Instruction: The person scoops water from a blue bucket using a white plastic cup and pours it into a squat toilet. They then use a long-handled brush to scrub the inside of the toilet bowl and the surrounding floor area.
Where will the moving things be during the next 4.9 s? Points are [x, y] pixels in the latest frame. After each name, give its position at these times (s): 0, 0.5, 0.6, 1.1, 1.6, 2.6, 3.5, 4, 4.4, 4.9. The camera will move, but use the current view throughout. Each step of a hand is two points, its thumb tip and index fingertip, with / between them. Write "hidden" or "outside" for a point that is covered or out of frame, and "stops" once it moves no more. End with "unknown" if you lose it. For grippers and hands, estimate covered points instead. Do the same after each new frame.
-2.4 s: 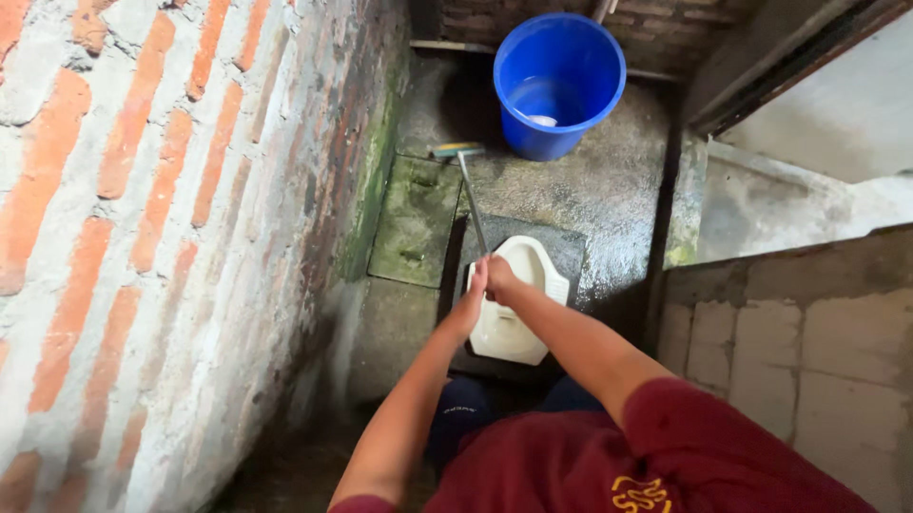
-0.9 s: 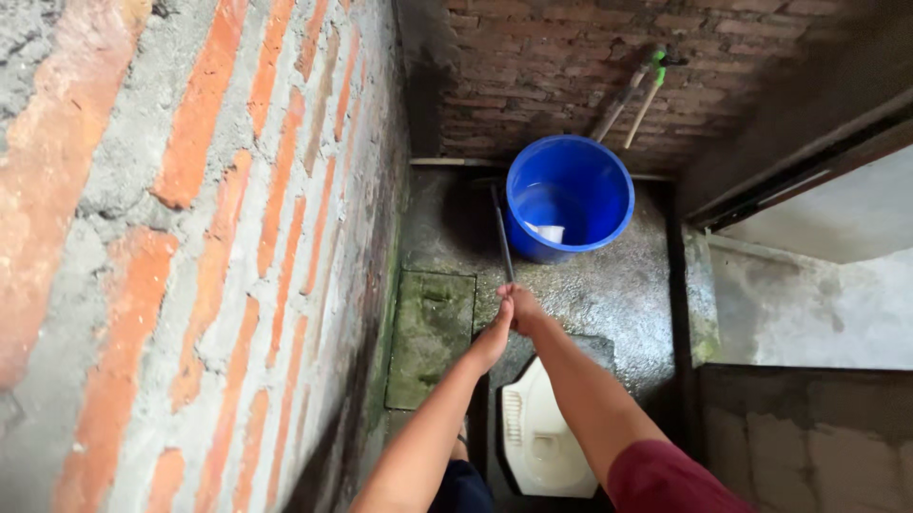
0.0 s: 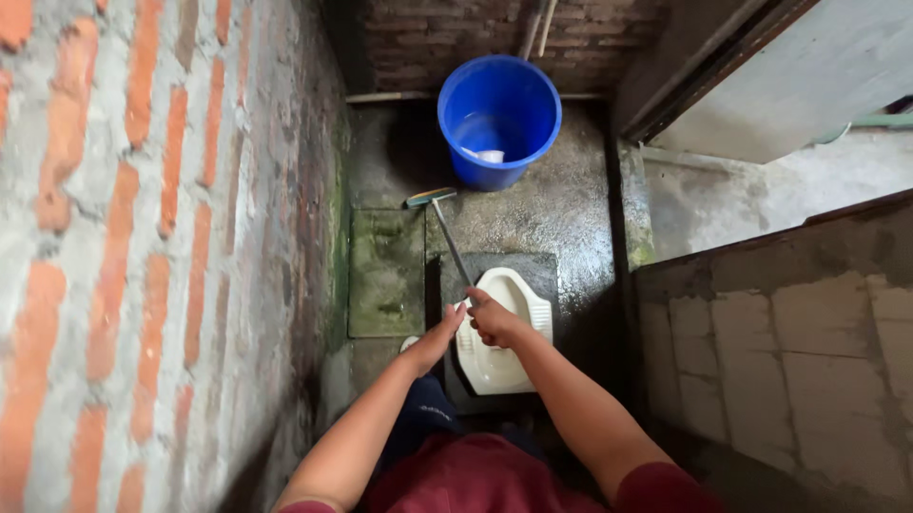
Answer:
long-handled scrub brush: [451, 245] [439, 220] [435, 198] [410, 135] [435, 190] [397, 143] [488, 258] [463, 229] [477, 250] [441, 231]
left hand: [451, 313]/[466, 311] [441, 286]/[462, 288] [430, 263]/[450, 268] [402, 189]/[425, 201] [445, 253]/[454, 253] [420, 214]/[426, 211] [507, 338]/[514, 328] [489, 296]/[491, 285] [505, 335]/[508, 319] [467, 301]/[475, 287]
right hand: [472, 310]/[467, 295] [460, 290]/[469, 281] [449, 265]/[463, 252] [429, 199]/[431, 186] [456, 267]/[464, 252] [420, 224]/[430, 215] [519, 332]/[518, 316] [486, 299]/[492, 295] [511, 332]/[513, 320] [487, 291]/[486, 294]

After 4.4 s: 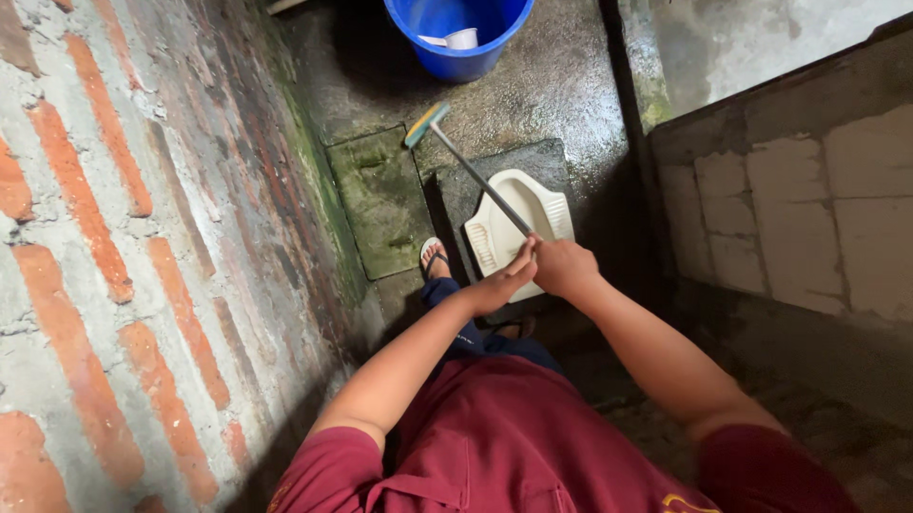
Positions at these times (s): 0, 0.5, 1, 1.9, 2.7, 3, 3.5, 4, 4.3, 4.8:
long-handled scrub brush: [476, 177] [429, 164] [448, 196] [402, 85] [451, 166] [418, 110] [391, 52] [466, 154] [495, 196] [427, 107]
left hand: [530, 265]/[527, 241] [481, 241]/[484, 217] [500, 264]/[508, 259] [435, 178]/[445, 178] [516, 249]/[502, 228] [475, 188]/[459, 174] [437, 114]/[433, 105] [525, 229]/[517, 209] [554, 266]/[547, 237] [493, 182]/[484, 170]
right hand: [536, 261]/[534, 244] [498, 216]/[497, 221] [514, 264]/[510, 269] [438, 171]/[449, 142] [503, 263]/[502, 243] [457, 199]/[463, 179] [428, 133]/[435, 123] [515, 237]/[515, 224] [553, 264]/[556, 261] [482, 194]/[485, 189]

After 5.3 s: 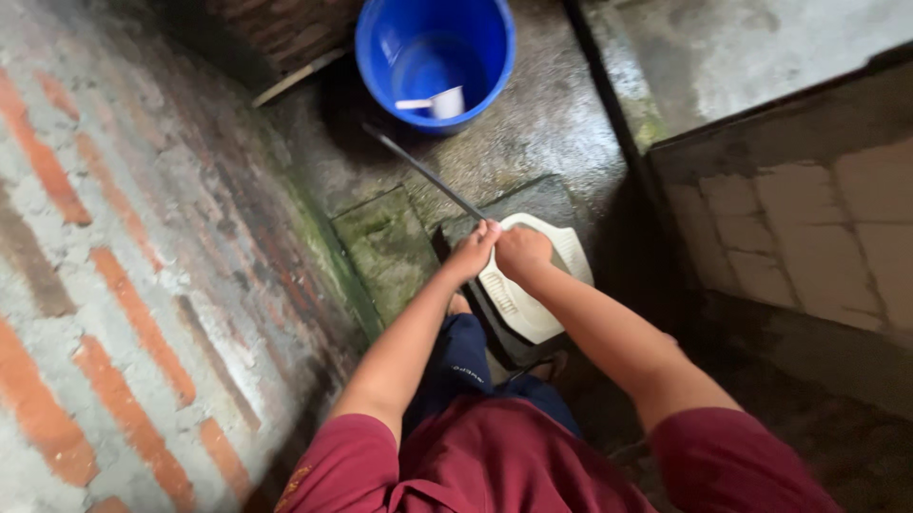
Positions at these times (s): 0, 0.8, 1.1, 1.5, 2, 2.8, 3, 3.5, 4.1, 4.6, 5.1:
long-handled scrub brush: [427, 174] [580, 219] [556, 138] [550, 94] [573, 210] [556, 70] [557, 54] [560, 155] [565, 213] [553, 64] [560, 65]
left hand: [496, 226]/[486, 221] [627, 300]/[617, 289] [578, 240]/[559, 228] [560, 202]/[535, 176] [572, 327]/[562, 297] [565, 214]/[549, 181] [563, 181]/[545, 159] [553, 271]/[552, 238] [568, 325]/[563, 291] [548, 183]/[545, 166] [550, 170]/[546, 154]
right hand: [504, 244]/[507, 252] [621, 311]/[613, 301] [567, 234]/[573, 216] [553, 179]/[559, 161] [565, 299]/[566, 275] [547, 167]/[557, 146] [542, 144]/[552, 128] [540, 240]/[542, 233] [554, 270]/[544, 273] [548, 157]/[556, 144] [543, 155]/[556, 149]

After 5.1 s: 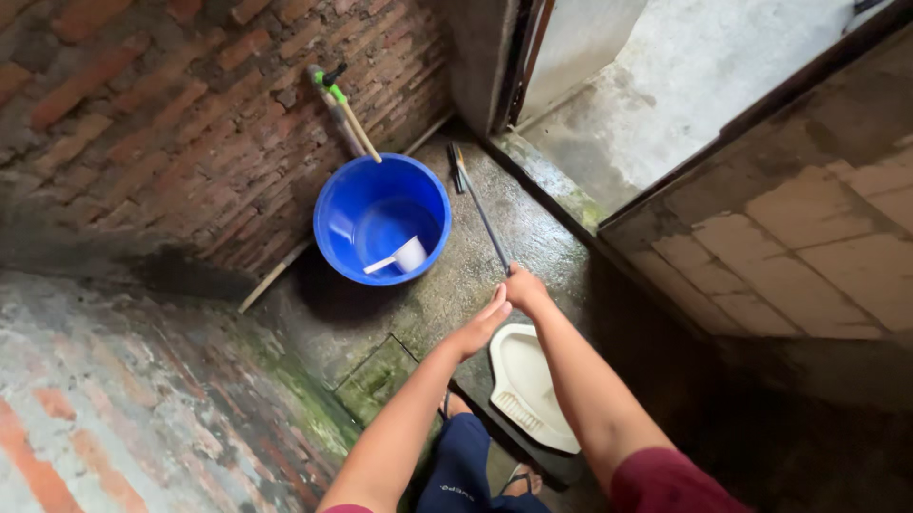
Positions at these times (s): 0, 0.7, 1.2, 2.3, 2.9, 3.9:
long-handled scrub brush: [482, 214] [518, 332] [472, 215] [499, 318] [462, 210] [500, 280]
left hand: [506, 304]/[499, 286] [556, 457]/[552, 405] [506, 301]/[499, 289] [534, 410]/[539, 393] [494, 288]/[486, 281] [521, 391]/[525, 376]
right hand: [498, 286]/[509, 276] [549, 403]/[551, 390] [496, 295]/[507, 289] [540, 392]/[540, 374] [486, 289]/[496, 279] [523, 364]/[526, 344]

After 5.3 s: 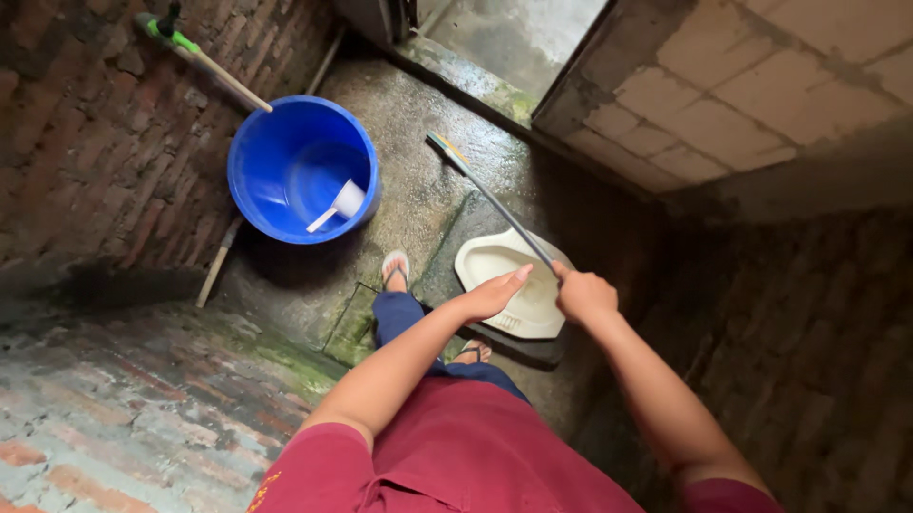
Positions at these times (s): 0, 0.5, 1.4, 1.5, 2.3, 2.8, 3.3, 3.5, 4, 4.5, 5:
long-handled scrub brush: [495, 204] [417, 88] [569, 218] [559, 214] [446, 99] [555, 222] [456, 111] [440, 90] [571, 211] [571, 235] [525, 189]
left hand: [524, 272]/[532, 268] [467, 159]/[470, 156] [653, 295]/[655, 295] [646, 293]/[654, 301] [522, 164]/[533, 174] [652, 305]/[646, 315] [516, 171]/[520, 185] [511, 153]/[513, 169] [653, 283]/[645, 298] [625, 314]/[626, 319] [537, 275]/[540, 276]
right hand: [566, 287]/[553, 262] [463, 159]/[469, 168] [658, 304]/[646, 287] [649, 306]/[640, 292] [523, 172]/[522, 174] [650, 326]/[651, 322] [526, 194]/[517, 185] [515, 171]/[511, 169] [666, 302]/[653, 286] [630, 332]/[627, 329] [571, 271]/[561, 252]

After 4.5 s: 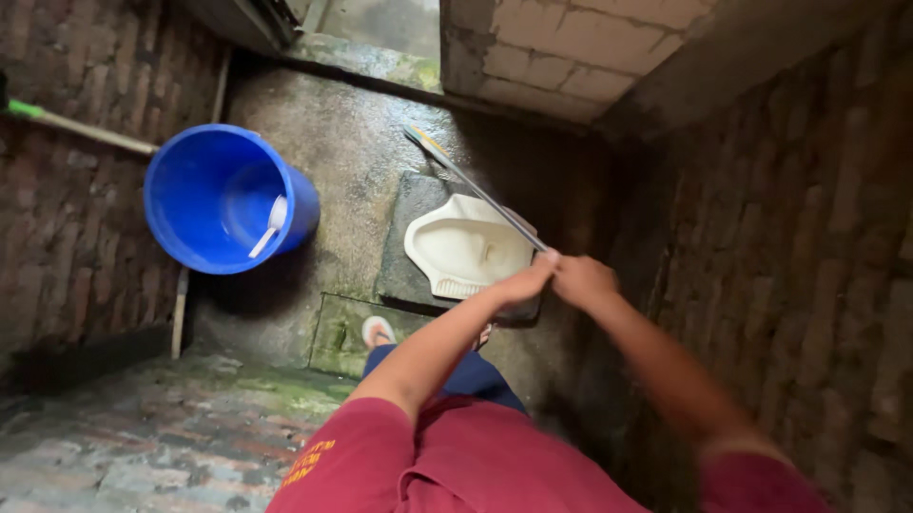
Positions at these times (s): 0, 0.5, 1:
long-handled scrub brush: [478, 191] [414, 159] [433, 191]
left hand: [551, 255]/[561, 259] [452, 241]/[464, 241] [511, 270]/[523, 266]
right hand: [555, 272]/[556, 269] [484, 227]/[472, 212] [523, 267]/[517, 249]

